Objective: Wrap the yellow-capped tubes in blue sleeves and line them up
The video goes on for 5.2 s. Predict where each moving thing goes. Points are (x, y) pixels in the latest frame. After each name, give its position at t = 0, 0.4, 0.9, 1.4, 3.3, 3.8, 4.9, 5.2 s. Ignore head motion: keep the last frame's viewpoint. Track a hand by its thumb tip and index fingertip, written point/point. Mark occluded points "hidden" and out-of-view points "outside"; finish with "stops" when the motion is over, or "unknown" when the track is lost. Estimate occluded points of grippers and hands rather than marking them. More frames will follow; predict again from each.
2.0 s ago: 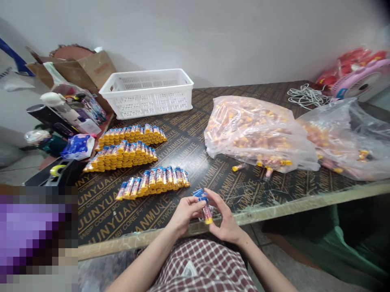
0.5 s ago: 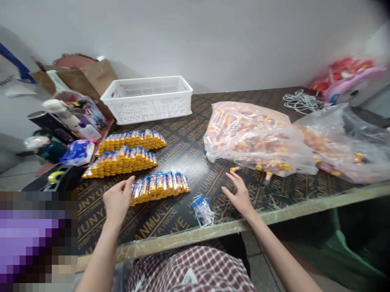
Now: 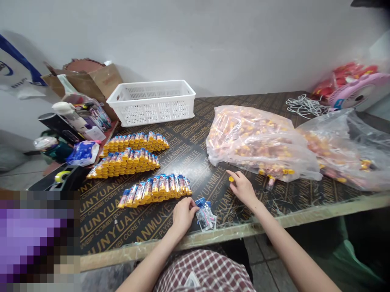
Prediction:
yellow-capped tube: (232, 179) (223, 202) (217, 206) (207, 213) (115, 197) hidden hidden hidden
blue sleeve: hidden (200, 203) (194, 199) (195, 203) (120, 186) hidden hidden hidden
left hand: (198, 208)/(196, 209) (199, 208)/(196, 210) (198, 199)/(196, 201) (195, 197)/(195, 203) (123, 187)/(119, 191) (129, 185)/(130, 190) (199, 214)/(199, 215) (200, 214)/(195, 214)
right hand: (234, 182)/(227, 172) (220, 204)/(218, 202) (224, 218)/(219, 207) (216, 225)/(209, 215) unknown

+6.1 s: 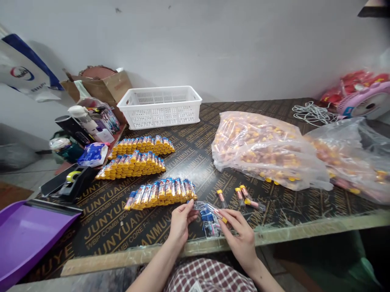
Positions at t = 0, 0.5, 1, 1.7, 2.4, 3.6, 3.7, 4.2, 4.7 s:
yellow-capped tube: (218, 214) (202, 215) (210, 228) (213, 231) (130, 198) hidden hidden hidden hidden
yellow-capped tube: (221, 197) (221, 197) (221, 197) (221, 197) (221, 197) (228, 205) (228, 209) (220, 216) (211, 218)
blue sleeve: (196, 204) (192, 204) (207, 212) (209, 217) (132, 189) hidden hidden hidden hidden
blue sleeve: hidden hidden hidden hidden hidden (205, 209) (205, 212) (195, 209) (196, 207)
left hand: (195, 201)/(195, 207) (196, 204)/(195, 203) (210, 218)/(211, 217) (214, 222)/(214, 222) (134, 189)/(130, 193) (204, 216)/(206, 218) (203, 217)/(203, 219) (199, 208)/(196, 208) (193, 202)/(192, 207)
right hand: (224, 222)/(219, 211) (213, 230)/(205, 219) (216, 237)/(213, 208) (217, 242)/(214, 209) (214, 215)/(213, 198) (227, 207)/(223, 202) (227, 210)/(224, 208) (227, 228)/(221, 217) (222, 233)/(214, 222)

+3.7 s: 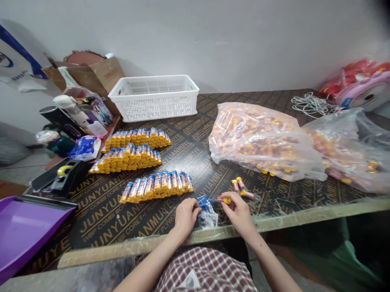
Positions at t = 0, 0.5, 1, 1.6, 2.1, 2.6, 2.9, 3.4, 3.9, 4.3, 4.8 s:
yellow-capped tube: (224, 200) (216, 207) (207, 210) (208, 222) (210, 224) (157, 198) (124, 192) hidden hidden hidden hidden
yellow-capped tube: (235, 186) (235, 186) (235, 186) (235, 186) (235, 186) (235, 186) (232, 185) (225, 188) (225, 189) (223, 194) (219, 203)
yellow-capped tube: (241, 184) (241, 184) (241, 184) (241, 184) (241, 184) (241, 184) (237, 184) (229, 186) (230, 184) (226, 190) (226, 190)
yellow-capped tube: (249, 195) (249, 195) (249, 195) (249, 195) (249, 195) hidden hidden hidden hidden (235, 192) (241, 197)
blue sleeve: (202, 204) (192, 201) (192, 199) (204, 207) (205, 210) (156, 187) (126, 182) hidden hidden hidden hidden
left hand: (199, 208)/(200, 210) (195, 200)/(192, 200) (189, 195)/(189, 199) (209, 213)/(211, 213) (210, 216)/(212, 214) (161, 192)/(158, 191) (128, 182)/(123, 187) (118, 185)/(122, 187) (203, 210)/(202, 205) (200, 207)/(200, 210) (200, 207)/(192, 201)
right hand: (224, 201)/(220, 199) (223, 218)/(217, 208) (218, 223)/(210, 213) (214, 229)/(210, 200) (216, 234)/(207, 203) (227, 192)/(236, 172) (231, 186)/(235, 179) (225, 188)/(227, 180) (227, 182)/(229, 175) (230, 195)/(228, 185) (227, 211)/(223, 204)

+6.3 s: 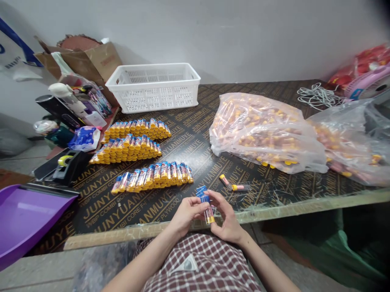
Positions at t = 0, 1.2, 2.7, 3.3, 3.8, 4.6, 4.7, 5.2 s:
yellow-capped tube: (208, 213) (124, 181) hidden hidden hidden hidden hidden hidden
yellow-capped tube: (225, 181) (215, 180) (224, 189) (216, 195) (202, 201) (207, 212) stops
blue sleeve: (205, 199) (126, 173) hidden hidden hidden hidden hidden hidden
blue sleeve: hidden hidden (199, 192) (190, 189) (193, 191) (204, 198) (204, 198) (201, 199)
left hand: (210, 204)/(211, 205) (128, 173)/(124, 178) (195, 198)/(197, 196) (194, 189)/(192, 192) (193, 187)/(195, 190) (208, 203)/(207, 204) stops
right hand: (213, 222)/(208, 193) (216, 181)/(218, 177) (222, 191)/(220, 187) (223, 204)/(218, 195) (214, 211)/(205, 201) (211, 221)/(208, 192) (211, 221)/(209, 191) (208, 221)/(208, 191)

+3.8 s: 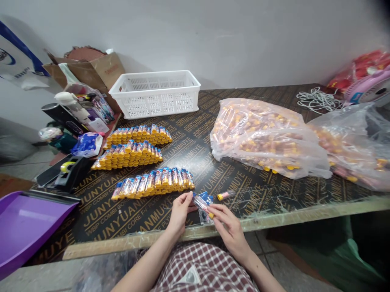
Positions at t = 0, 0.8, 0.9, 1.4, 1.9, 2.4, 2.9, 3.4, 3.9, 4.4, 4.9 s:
yellow-capped tube: (204, 208) (209, 220) (209, 220) (207, 221) (118, 188) hidden hidden hidden hidden hidden hidden
yellow-capped tube: (225, 195) (225, 195) (225, 195) (225, 195) (225, 195) (222, 196) (230, 192) (229, 194) (217, 203) (202, 209) (208, 218)
blue sleeve: (195, 198) (206, 205) (205, 205) (203, 207) (121, 179) hidden hidden hidden hidden hidden hidden
blue sleeve: hidden hidden hidden hidden hidden hidden (201, 199) (197, 199) (192, 194) (192, 195) (205, 205)
left hand: (195, 193)/(196, 197) (210, 210)/(209, 212) (210, 210)/(210, 212) (209, 211)/(208, 213) (127, 178)/(123, 183) (169, 186)/(169, 190) (198, 205)/(197, 206) (201, 201)/(194, 199) (193, 190)/(192, 195) (198, 195)/(196, 193) (213, 213)/(212, 210)
right hand: (216, 218)/(207, 208) (213, 229)/(210, 199) (214, 230)/(211, 198) (211, 230)/(210, 198) (222, 195)/(221, 186) (222, 200)/(219, 191) (227, 195)/(228, 189) (231, 198)/(232, 191) (223, 214)/(223, 207) (213, 223)/(207, 215) (213, 227)/(206, 198)

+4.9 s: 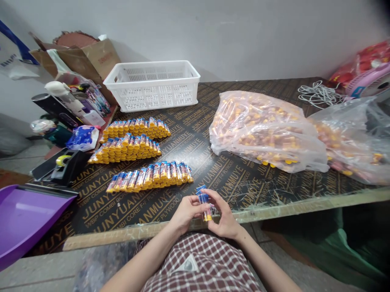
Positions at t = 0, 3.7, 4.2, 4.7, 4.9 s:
yellow-capped tube: hidden (266, 179) (266, 179) (244, 189) (244, 192)
right hand: (211, 219)/(204, 191) (283, 165)/(287, 166) (266, 158)/(284, 158) (244, 182)/(248, 175) (250, 183)/(245, 179)

